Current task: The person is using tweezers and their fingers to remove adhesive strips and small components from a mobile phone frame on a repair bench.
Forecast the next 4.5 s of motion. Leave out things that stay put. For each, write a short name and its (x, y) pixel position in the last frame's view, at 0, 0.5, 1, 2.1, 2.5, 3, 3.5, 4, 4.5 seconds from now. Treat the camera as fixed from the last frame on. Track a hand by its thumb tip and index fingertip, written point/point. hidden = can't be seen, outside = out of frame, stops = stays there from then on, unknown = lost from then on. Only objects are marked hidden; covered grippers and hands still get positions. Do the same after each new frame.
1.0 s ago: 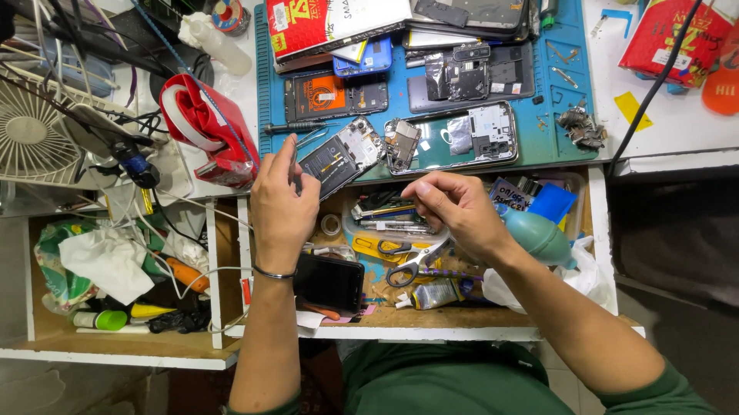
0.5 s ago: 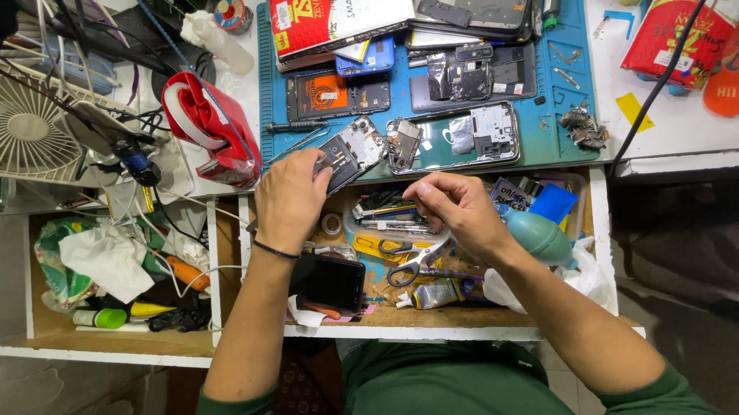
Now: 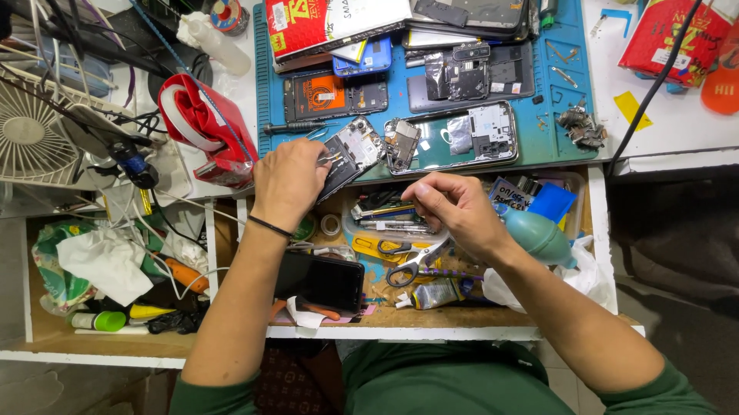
small flex cable with gold contacts: (330, 159) (322, 161) (400, 185) (410, 180) (411, 180) (407, 183) stops
left hand: (323, 166)/(325, 161) (324, 164)/(323, 162) (400, 188)/(405, 188) (360, 204)/(371, 166) (397, 222)/(397, 188) (398, 216)/(399, 201) (402, 213)/(405, 205) stops

